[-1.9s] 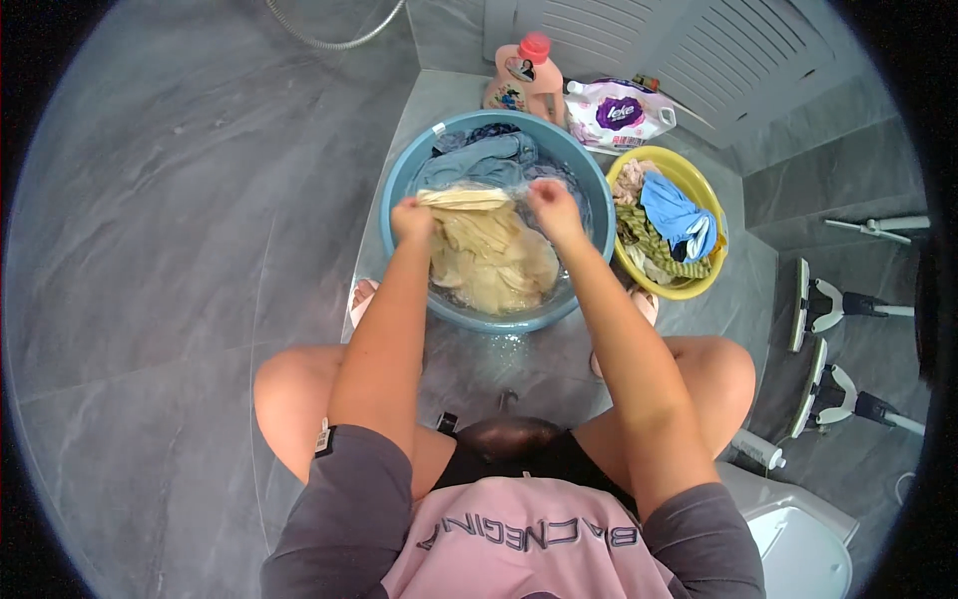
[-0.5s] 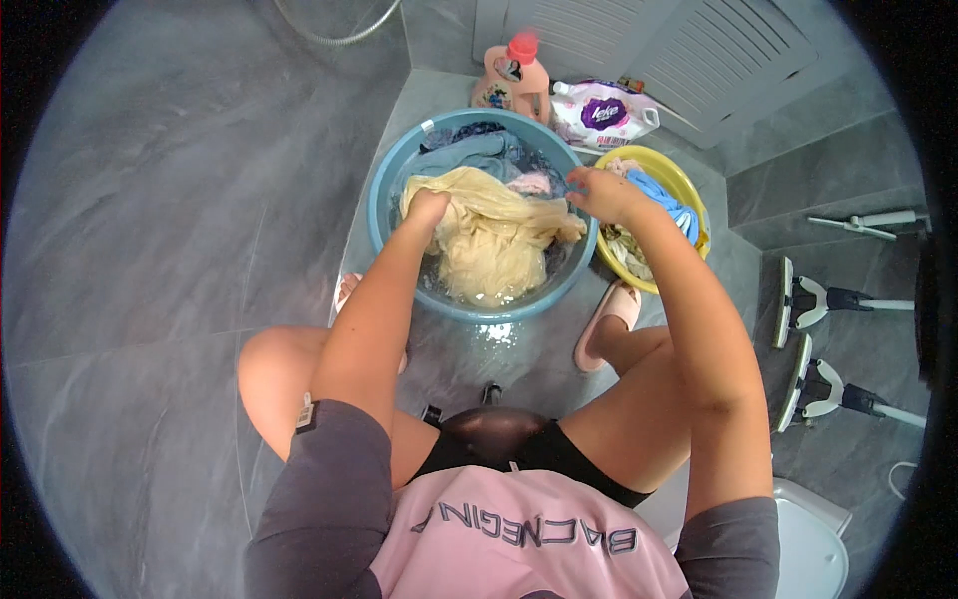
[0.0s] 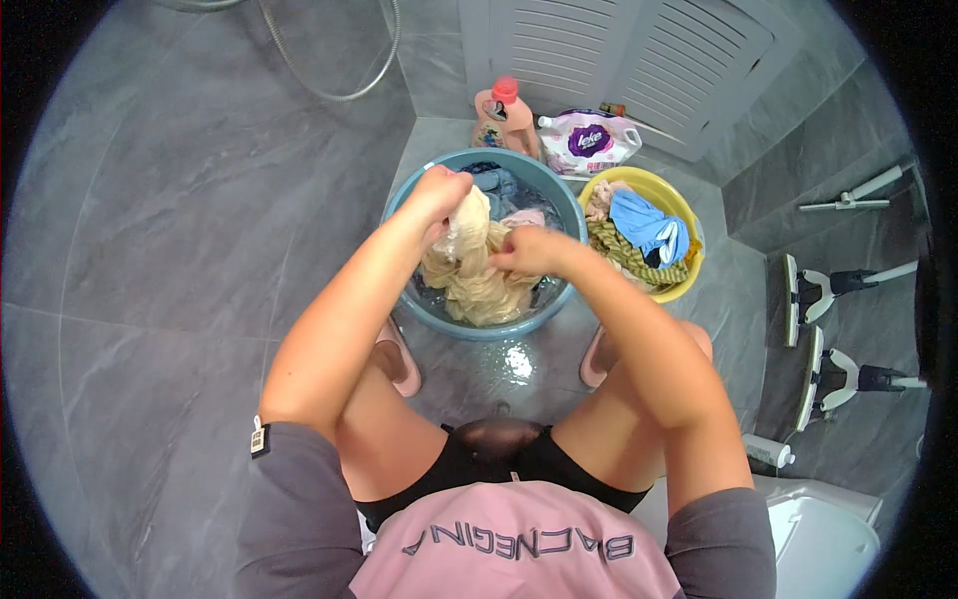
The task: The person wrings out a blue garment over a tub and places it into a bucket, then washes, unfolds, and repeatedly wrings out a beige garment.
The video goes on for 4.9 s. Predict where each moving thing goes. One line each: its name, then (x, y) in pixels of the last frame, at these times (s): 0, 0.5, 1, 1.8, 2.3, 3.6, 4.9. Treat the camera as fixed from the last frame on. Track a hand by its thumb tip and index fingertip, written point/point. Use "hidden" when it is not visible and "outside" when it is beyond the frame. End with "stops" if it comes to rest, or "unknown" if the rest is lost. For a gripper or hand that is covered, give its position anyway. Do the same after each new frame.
beige garment: (476, 264) (487, 248) (535, 240) (499, 211) (506, 228) (495, 230) (485, 254)
left hand: (471, 181)/(472, 183) (461, 181)/(464, 171) (506, 239)/(511, 230) (444, 140)/(451, 144) (494, 262)/(494, 222) (455, 233)/(439, 207) (437, 234)/(439, 218)
right hand: (500, 270)/(506, 253) (519, 231)/(511, 216) (591, 169)/(540, 163) (595, 119)/(581, 129) (554, 150)/(551, 129) (577, 149)/(570, 134) (554, 212)/(561, 189)

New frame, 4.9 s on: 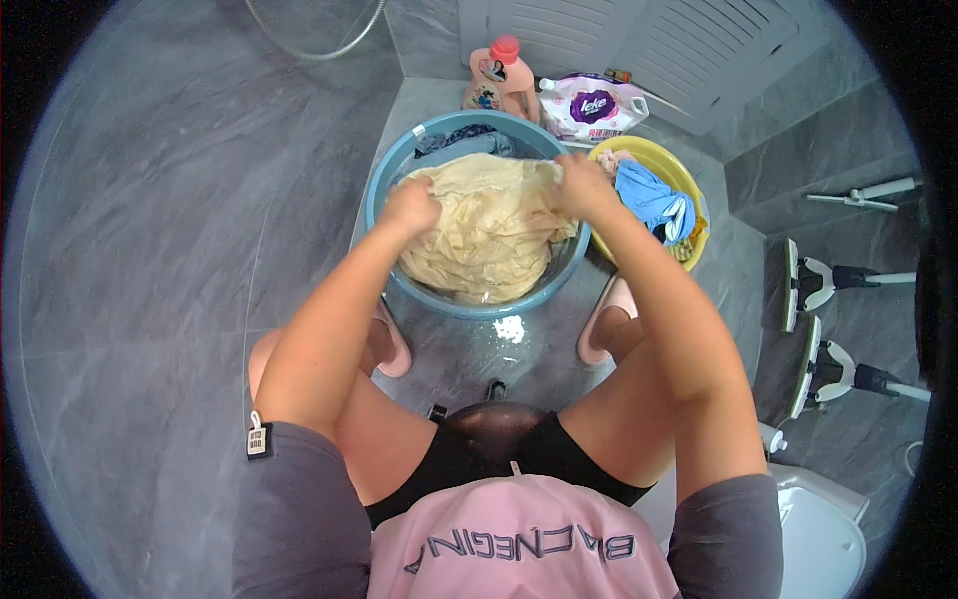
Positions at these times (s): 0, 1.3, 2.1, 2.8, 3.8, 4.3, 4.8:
beige garment: (484, 226) (531, 218) (505, 177) (524, 224) (531, 180) (465, 156) (451, 167)
left hand: (430, 203)/(432, 186) (485, 208)/(479, 212) (496, 57)/(530, 68) (524, 221)/(523, 170) (525, 163)/(521, 152) (405, 68)/(454, 50) (362, 103)/(376, 109)
right hand: (560, 182)/(568, 157) (583, 124)/(573, 128) (498, 244)/(491, 225) (560, 137)/(549, 147) (616, 65)/(596, 63) (495, 204)/(508, 162) (544, 167)/(531, 159)

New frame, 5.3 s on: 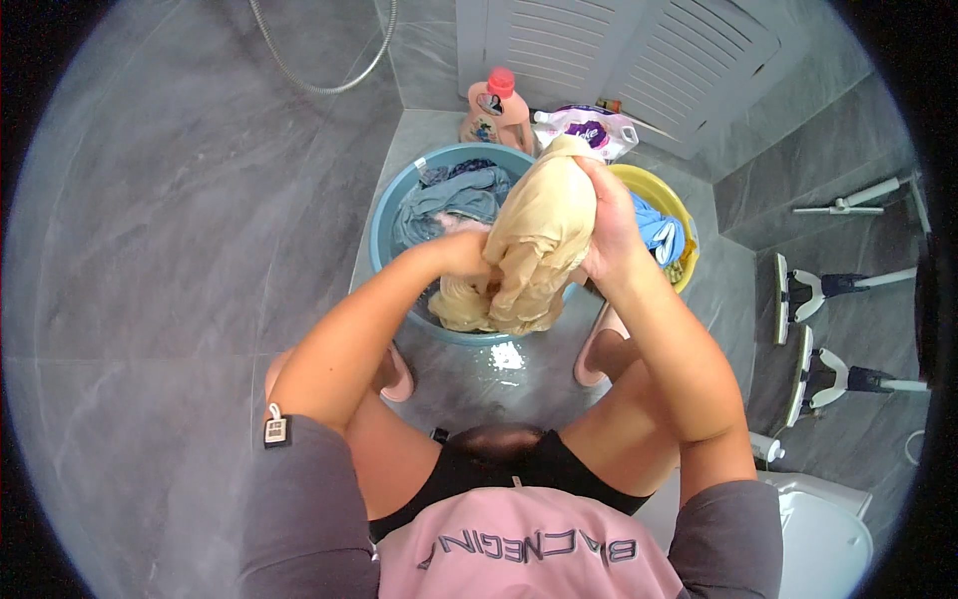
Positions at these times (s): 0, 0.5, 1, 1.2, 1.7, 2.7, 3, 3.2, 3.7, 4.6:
beige garment: (531, 244) (523, 219) (486, 246) (480, 239) (501, 205) (449, 195) (452, 193) (456, 210) (503, 211) (510, 205)
left hand: (496, 274)/(502, 248) (486, 238)/(475, 237) (530, 227)/(537, 206) (523, 223)/(532, 191) (482, 226)/(493, 201) (406, 127)/(440, 111) (413, 116)/(447, 102) (403, 148)/(422, 142) (516, 225)/(505, 190) (500, 286)/(488, 271)
right hand: (582, 155)/(546, 153) (588, 135)/(568, 137) (519, 202)/(524, 183) (522, 237)/(525, 200) (604, 131)/(588, 122) (501, 204)/(517, 169) (488, 253)/(491, 228) (525, 190)/(519, 205) (569, 136)/(533, 121) (640, 124)/(608, 67)

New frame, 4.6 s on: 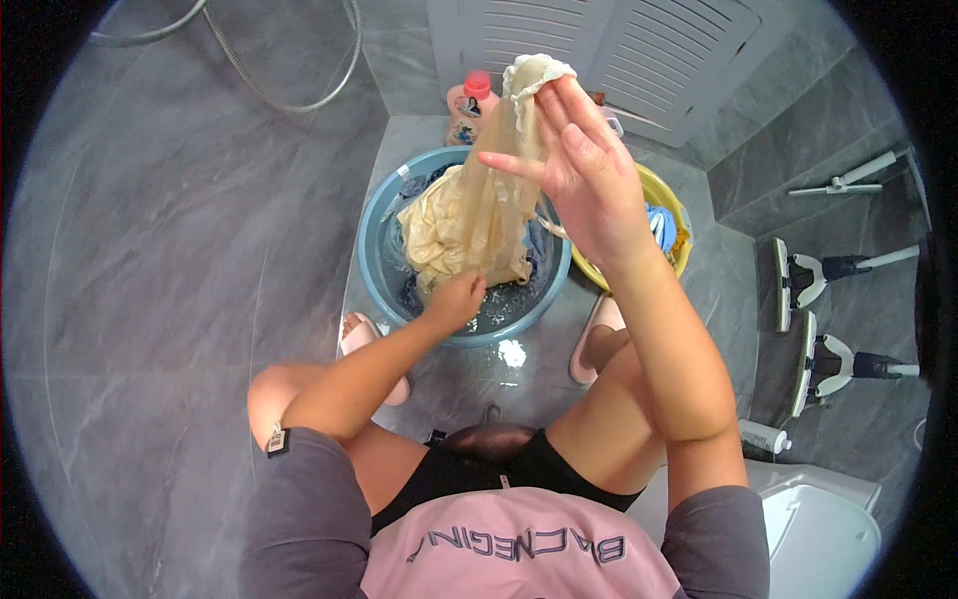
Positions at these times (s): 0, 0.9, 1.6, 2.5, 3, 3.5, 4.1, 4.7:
beige garment: (479, 213) (464, 239) (445, 271) (436, 182) (466, 273) (472, 275) (465, 281) (452, 208)
left hand: (487, 289)/(474, 275) (380, 184)/(404, 177) (369, 245)/(364, 255) (315, 54)/(343, 52) (434, 250)/(429, 233) (459, 283)/(448, 270) (453, 271)/(443, 266) (380, 107)/(403, 96)
right hand: (570, 124)/(547, 67) (559, 206)/(573, 159) (557, 223)/(555, 213) (596, 5)/outside (495, 245)/(524, 229) (484, 287)/(492, 261) (480, 274)/(485, 264) (516, 94)/(520, 80)

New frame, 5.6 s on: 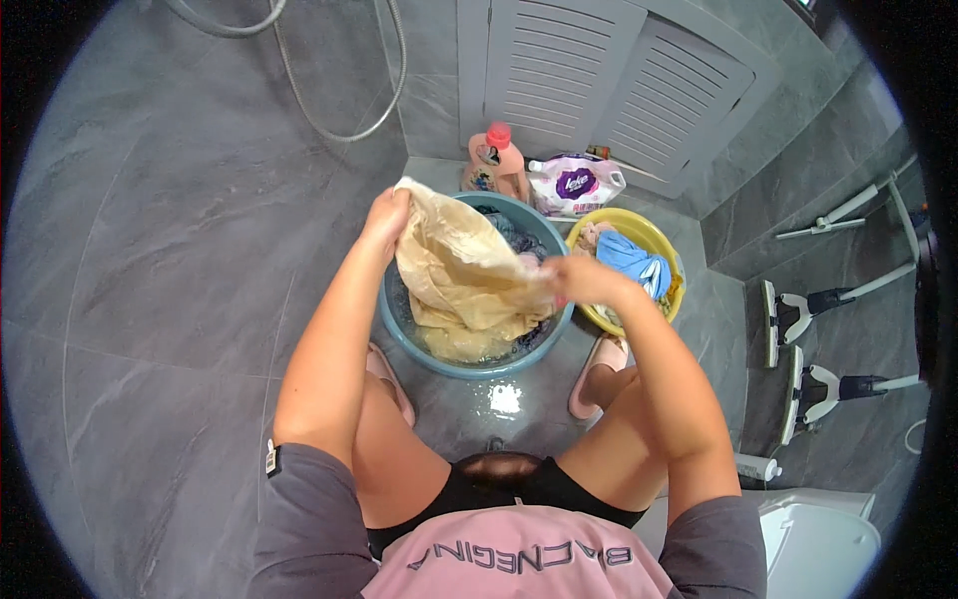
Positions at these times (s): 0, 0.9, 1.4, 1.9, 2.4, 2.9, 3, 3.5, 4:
beige garment: (467, 280) (507, 270) (497, 266) (475, 294) (494, 283) (496, 269) (495, 275) (491, 293) (489, 321)
left hand: (404, 190)/(418, 197) (515, 296)/(486, 292) (451, 208)/(458, 210) (494, 226)/(497, 235) (462, 280)/(449, 266) (457, 236)/(453, 247) (449, 249)/(444, 253) (455, 234)/(450, 245) (472, 309)/(460, 300)
right hand: (549, 285)/(540, 279) (541, 186)/(532, 187) (620, 188)/(611, 178) (515, 288)/(520, 220) (562, 212)/(557, 203) (570, 200)/(561, 205) (564, 216)/(558, 223) (543, 241)/(550, 247) (492, 301)/(494, 287)

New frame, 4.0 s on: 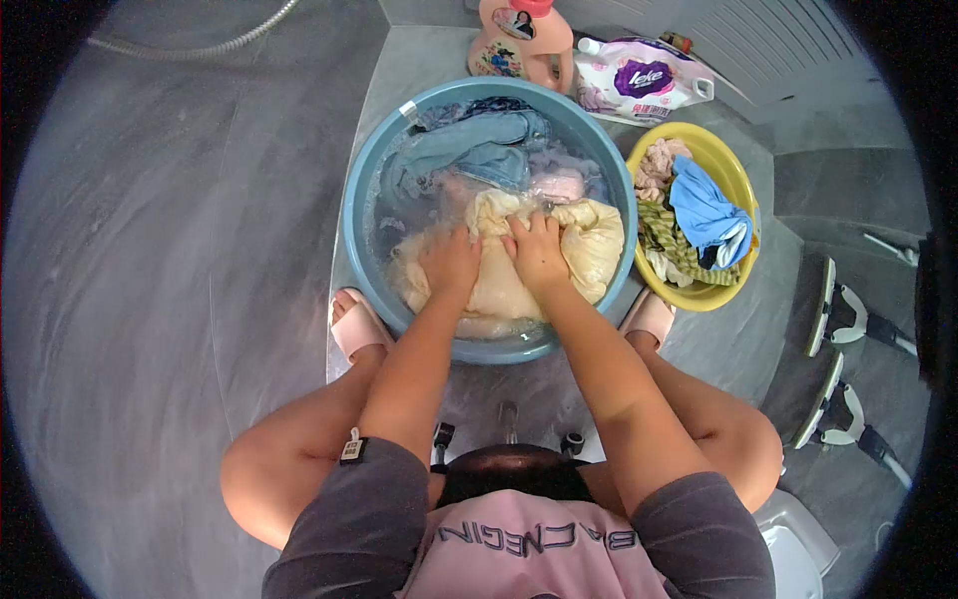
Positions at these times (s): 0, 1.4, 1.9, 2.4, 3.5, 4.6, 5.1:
beige garment: (503, 264) (526, 361) (531, 364) (542, 343) (503, 425) (474, 383) (525, 311)
left hand: (479, 244)/(461, 230) (500, 191)/(545, 201) (539, 156)/(575, 189) (553, 155)/(588, 176) (486, 201)/(536, 249) (409, 129)/(488, 136) (412, 139)/(498, 121)
right hand: (508, 238)/(511, 218) (552, 270)/(543, 298) (559, 194)/(558, 230) (601, 149)/(574, 182) (478, 270)/(514, 290) (451, 357)/(487, 363) (606, 171)/(566, 203)

